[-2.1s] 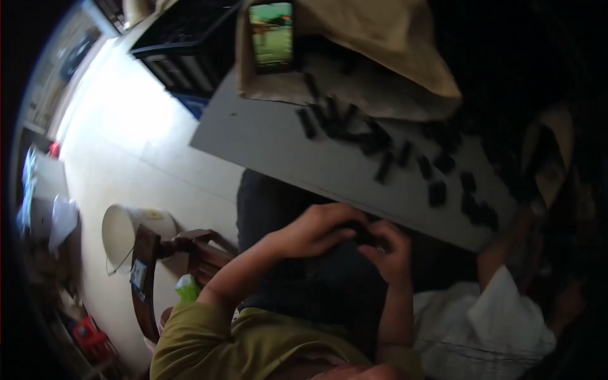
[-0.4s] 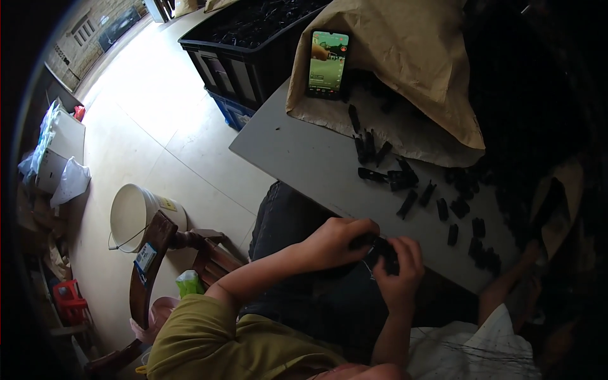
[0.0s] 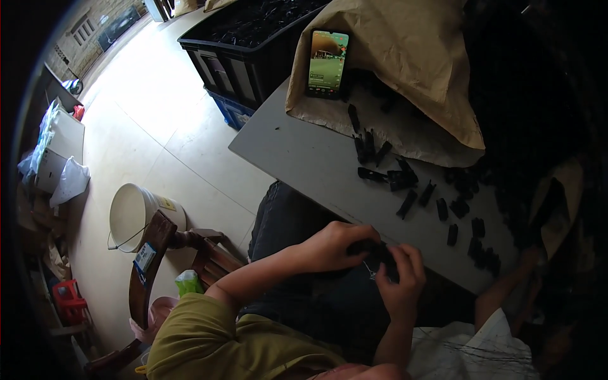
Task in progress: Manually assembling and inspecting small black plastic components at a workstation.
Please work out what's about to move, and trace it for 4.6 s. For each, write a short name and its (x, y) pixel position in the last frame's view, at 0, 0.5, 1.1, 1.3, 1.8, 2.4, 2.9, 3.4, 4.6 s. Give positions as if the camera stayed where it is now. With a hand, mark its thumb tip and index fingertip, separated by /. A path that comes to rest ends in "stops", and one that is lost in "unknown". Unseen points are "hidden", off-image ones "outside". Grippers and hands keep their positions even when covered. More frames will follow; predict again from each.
long black plastic part: (372, 175) (372, 175) (377, 178) (374, 184) (366, 204) (379, 212) (368, 194) (336, 129) (338, 365)
short black plastic part: (453, 235) (453, 235) (452, 239) (440, 240) (432, 243) (418, 238) (427, 238) (424, 233) (423, 232)
left hand: (364, 255)/(376, 240) (368, 266)/(374, 251) (366, 191)/(371, 177) (361, 187)/(368, 176) (358, 203)/(365, 191) (367, 206)/(375, 196) (355, 187)/(364, 174) (328, 123)/(323, 97) (334, 370)/outside
right hand: (383, 266)/(390, 247) (369, 275)/(380, 264) (446, 240)/(458, 235) (437, 244)/(445, 237) (432, 245)/(438, 233) (409, 241)/(418, 229) (423, 238)/(434, 228) (422, 237)/(430, 223) (419, 234)/(428, 223)

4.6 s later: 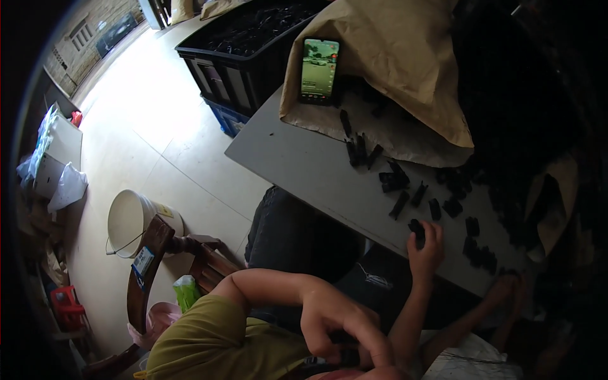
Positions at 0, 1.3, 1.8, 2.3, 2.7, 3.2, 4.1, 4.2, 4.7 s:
long black plastic part: (399, 204) (399, 204) (397, 213) (375, 220) (366, 234) hidden hidden hidden hidden
short black plastic part: (435, 209) (435, 209) (419, 219) (403, 228) (383, 246) hidden hidden hidden hidden
long black plastic part: hidden hidden hidden (394, 186) (394, 186) (394, 186) (402, 196) (397, 196) (372, 226)
short black plastic part: hidden hidden hidden hidden hidden hidden (408, 236) (402, 236) (389, 244)
left hand: (330, 366)/(377, 379) (365, 229)/(373, 216) (383, 208)/(392, 203) (360, 224)/(369, 210) (369, 241)/(380, 225) (360, 229)/(361, 224) (382, 193)/(383, 187) (382, 200)/(385, 188) (367, 233)/(374, 217)
right hand: (414, 235)/(423, 223) (396, 240)/(402, 233) (422, 228)/(426, 214) (398, 233)/(404, 218) (377, 247)/(384, 230) (400, 247)/(412, 238) (404, 246)/(411, 236) (399, 245)/(408, 233) (381, 243)/(390, 229)

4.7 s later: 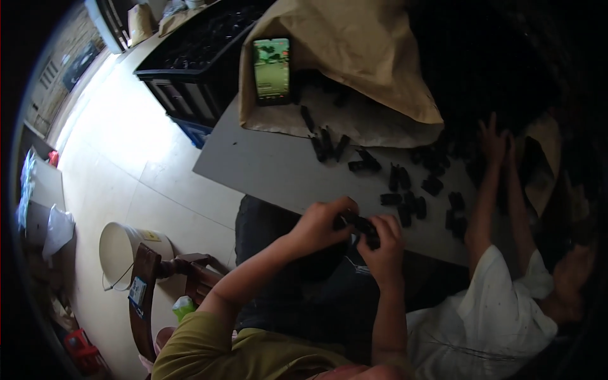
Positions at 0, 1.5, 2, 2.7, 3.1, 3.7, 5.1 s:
long black plastic part: (360, 165) (352, 174) (364, 220) (358, 243) hidden hidden hidden
short black plastic part: (405, 216) (402, 222) (379, 233) (374, 255) hidden hidden hidden
long black plastic part: (370, 160) (370, 160) (370, 160) (370, 160) (362, 175) (347, 209) hidden
short black plastic part: (390, 199) (390, 199) (390, 199) (390, 199) (390, 203) (385, 222) hidden
left hand: (347, 227)/(351, 210) (357, 174)/(356, 166) (366, 218)/(366, 210) (356, 248)/(366, 239) (359, 182)/(364, 170) (355, 219)/(358, 204) (328, 203)/(326, 199)
right hand: (363, 235)/(369, 219) (399, 225)/(408, 214) (371, 233)/(375, 217) (352, 256)/(359, 244) (387, 206)/(398, 193) (377, 227)/(383, 213) (401, 211)/(412, 203)

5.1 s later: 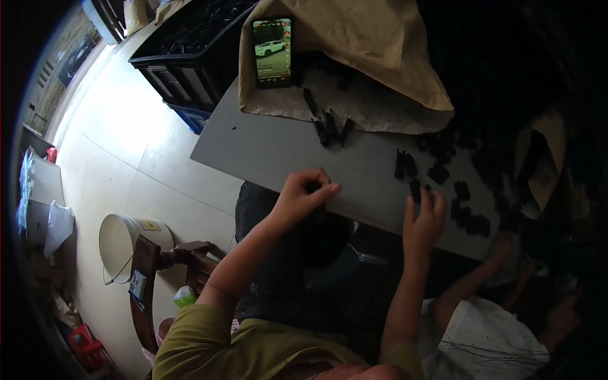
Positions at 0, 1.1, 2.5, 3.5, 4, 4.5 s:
short black plastic part: (415, 190) (380, 229) hidden hidden hidden hidden
short black plastic part: (427, 193) (427, 193) (413, 207) (380, 227) hidden hidden
long black plastic part: (331, 126) (353, 213) hidden hidden hidden hidden
long black plastic part: (346, 132) (346, 132) (343, 125) (366, 205) hidden hidden
short black plastic part: (410, 165) (410, 165) (410, 165) (410, 165) (410, 165) (405, 192)
left hand: (332, 190)/(330, 186) (355, 222)/(362, 205) (347, 136)/(347, 128) (368, 213)/(373, 195) (340, 169)/(342, 152) (321, 143)/(319, 129)
right hand: (406, 199)/(417, 191) (368, 228)/(373, 209) (408, 213)/(419, 201) (375, 224)/(382, 205) (394, 192)/(398, 183) (403, 197)/(409, 186)

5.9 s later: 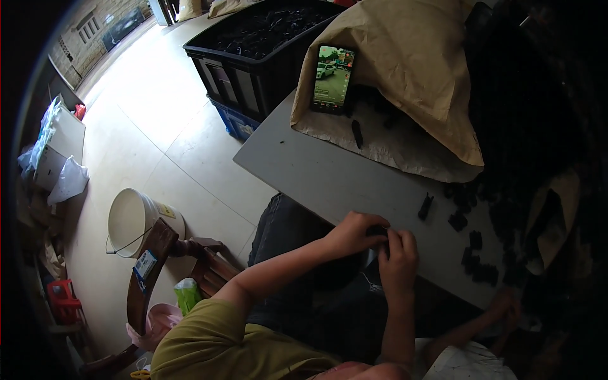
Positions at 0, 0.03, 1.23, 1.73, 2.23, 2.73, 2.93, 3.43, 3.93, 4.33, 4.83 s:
short black plastic part: (426, 206) (426, 206) (426, 206) (426, 206) (426, 206) (426, 206) (426, 206) (426, 206) (426, 206) (415, 207) (391, 222)
long black plastic part: (357, 134) (357, 134) (351, 130) (375, 195) (380, 220) (389, 229) (384, 225) (375, 235) hidden hidden hidden
short black plastic part: (455, 223) (455, 223) (450, 220) (431, 247) (433, 249) (405, 250) (395, 244) (389, 252) hidden hidden hidden
short black plastic part: (461, 218) (461, 218) (461, 218) (461, 218) (461, 218) (461, 218) (461, 218) (461, 218) (439, 225) (436, 244) (404, 236)
left hand: (382, 235)/(387, 225) (382, 236)/(388, 224) (360, 138)/(353, 129) (379, 197)/(383, 186) (384, 216)/(385, 208) (388, 222)/(392, 215) (388, 227)/(390, 219) (376, 246)/(387, 234) (391, 257)/(401, 248) (408, 219)/(412, 214) (395, 230)/(401, 221)
right hand: (383, 246)/(390, 231) (383, 246)/(390, 231) (447, 234)/(452, 217) (428, 246)/(436, 236) (428, 249)/(436, 247) (400, 249)/(410, 237) (389, 244)/(397, 229) (374, 252)/(384, 256) (438, 232)/(443, 226) (432, 247)/(443, 235) (402, 243)/(409, 227)

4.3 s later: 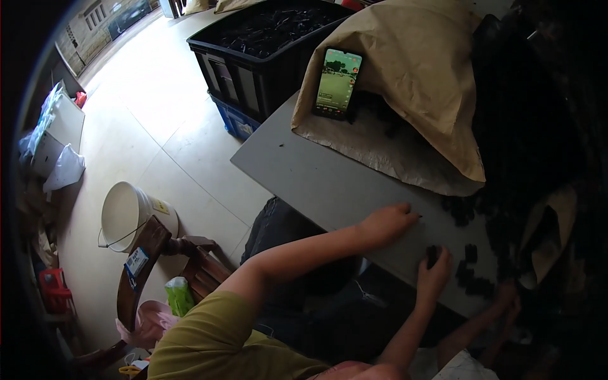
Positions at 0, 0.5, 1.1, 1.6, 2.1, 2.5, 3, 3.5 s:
short black plastic part: (412, 218) (389, 232) (387, 236) (387, 234) (386, 240) (367, 254) (360, 264) hidden
short black plastic part: (432, 256) (403, 250) (398, 255) (398, 256) (403, 260) (382, 275) (373, 282) hidden
left hand: (405, 229)/(409, 224) (392, 239)/(398, 231) (389, 248)/(400, 233) (390, 245)/(400, 230) (387, 251)/(404, 229) (368, 261)/(389, 245) (356, 270)/(370, 258) (387, 192)/(398, 174)
right hand: (427, 258)/(438, 246) (397, 253)/(406, 237) (395, 258)/(401, 239) (396, 257)/(402, 237) (390, 260)/(400, 247) (368, 275)/(378, 271) (360, 281)/(366, 280) (367, 275)/(374, 271)

